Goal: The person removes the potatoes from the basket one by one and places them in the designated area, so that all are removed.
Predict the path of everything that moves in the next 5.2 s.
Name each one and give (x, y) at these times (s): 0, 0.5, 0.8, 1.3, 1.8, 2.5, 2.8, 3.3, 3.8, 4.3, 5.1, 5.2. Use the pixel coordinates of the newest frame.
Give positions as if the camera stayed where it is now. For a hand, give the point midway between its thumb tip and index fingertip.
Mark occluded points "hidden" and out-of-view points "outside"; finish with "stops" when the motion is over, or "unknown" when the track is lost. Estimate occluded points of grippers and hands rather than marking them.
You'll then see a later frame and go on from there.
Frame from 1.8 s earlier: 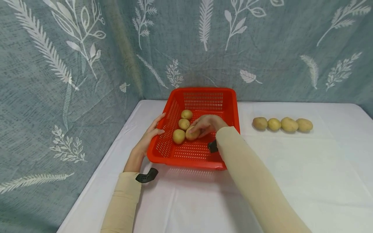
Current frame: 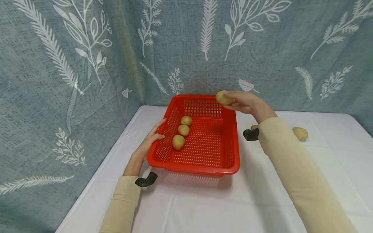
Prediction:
large yellow-brown potato: (224, 98) (246, 98) (254, 104) (259, 115) (260, 125) (258, 135) (258, 140) (258, 144) stops
right hand: (215, 95) (237, 94) (244, 99) (250, 110) (250, 120) (248, 130) (247, 135) (245, 139) (247, 139) (247, 138) (249, 138) (251, 137)

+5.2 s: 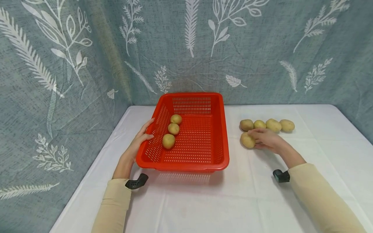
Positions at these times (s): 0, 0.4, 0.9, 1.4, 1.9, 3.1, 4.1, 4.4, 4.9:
right hand: (240, 132) (245, 126) (243, 112) (237, 104) (228, 95) (202, 91) (189, 92) (187, 96) (183, 101)

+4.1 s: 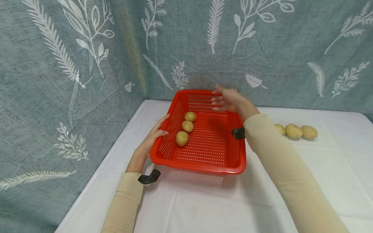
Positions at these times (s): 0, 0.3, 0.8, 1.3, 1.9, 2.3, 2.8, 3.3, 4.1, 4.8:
right hand: (206, 90) (205, 93) (200, 99) (198, 99) (191, 101) (190, 102) (192, 105) (185, 108) (180, 112) (179, 116)

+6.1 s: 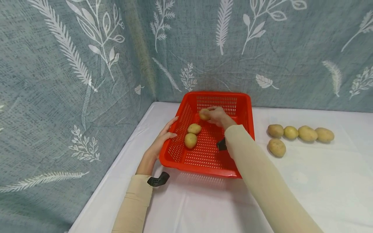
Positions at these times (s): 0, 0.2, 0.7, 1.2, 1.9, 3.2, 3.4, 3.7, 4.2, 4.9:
small yellow potato: (205, 115) (205, 113) (212, 105) (222, 95) (251, 91) (298, 120) (300, 126) (301, 134) (298, 142) (297, 146)
right hand: (196, 111) (197, 109) (203, 102) (214, 91) (239, 87) (286, 114) (288, 120) (289, 128) (287, 136) (283, 138)

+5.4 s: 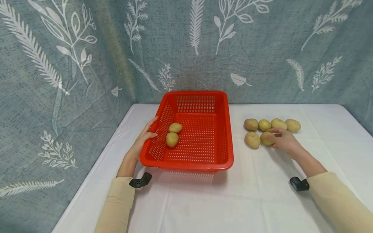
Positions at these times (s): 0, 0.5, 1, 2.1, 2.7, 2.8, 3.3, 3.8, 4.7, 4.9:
right hand: (257, 132) (263, 129) (270, 128) (278, 109) (260, 96) (258, 94) (246, 88) (227, 86) (193, 92) (188, 94)

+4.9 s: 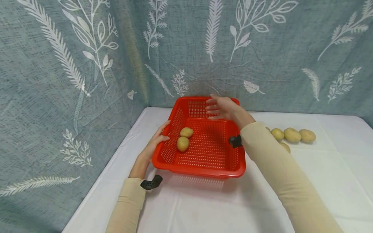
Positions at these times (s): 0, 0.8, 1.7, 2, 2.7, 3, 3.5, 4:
right hand: (201, 100) (186, 107) (186, 110) (188, 114) (184, 118) (181, 121) (178, 128) (177, 130)

